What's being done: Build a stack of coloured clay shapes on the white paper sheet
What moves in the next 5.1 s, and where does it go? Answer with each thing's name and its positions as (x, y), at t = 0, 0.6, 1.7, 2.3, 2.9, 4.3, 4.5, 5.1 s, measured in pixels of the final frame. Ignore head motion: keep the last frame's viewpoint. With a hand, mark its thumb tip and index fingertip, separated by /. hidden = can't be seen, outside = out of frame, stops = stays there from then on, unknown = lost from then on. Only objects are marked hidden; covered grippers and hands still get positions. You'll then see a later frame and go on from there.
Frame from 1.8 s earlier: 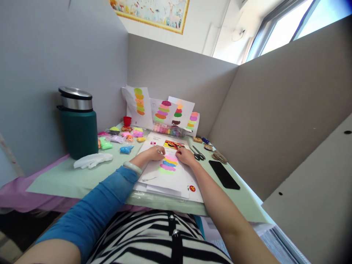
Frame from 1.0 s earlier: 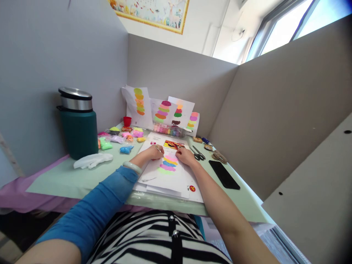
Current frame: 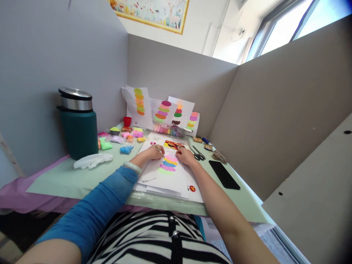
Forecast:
thin metal sculpting tool: (159, 150) (159, 150) (158, 148) (158, 146) (161, 142) (182, 145) (184, 144) (187, 144)
left hand: (163, 157)/(164, 155) (162, 156)/(164, 155) (162, 152)/(165, 151) (163, 150)/(167, 149) (164, 150)/(165, 151) (174, 148)/(171, 156) (172, 150)/(170, 155) (173, 149)/(167, 157)
right hand: (177, 154)/(176, 155) (177, 155)/(177, 155) (178, 155)/(177, 155) (178, 155)/(177, 156) (177, 155)/(176, 155) (175, 148)/(170, 149) (178, 144)/(173, 146) (176, 146)/(172, 146)

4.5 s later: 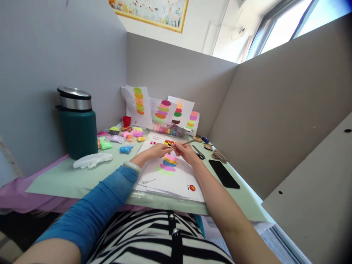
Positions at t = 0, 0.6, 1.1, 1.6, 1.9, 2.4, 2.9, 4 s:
left hand: (172, 149)/(170, 155) (172, 149)/(167, 157) (163, 147)/(160, 148) (163, 141)/(160, 143) (162, 152)/(161, 145) (156, 148)/(157, 140) stops
right hand: (178, 144)/(172, 146) (175, 146)/(171, 145) (177, 148)/(175, 149) (177, 149)/(177, 150) (176, 148)/(176, 150) (177, 145)/(176, 148) (175, 151)/(174, 155) (175, 153)/(173, 157)

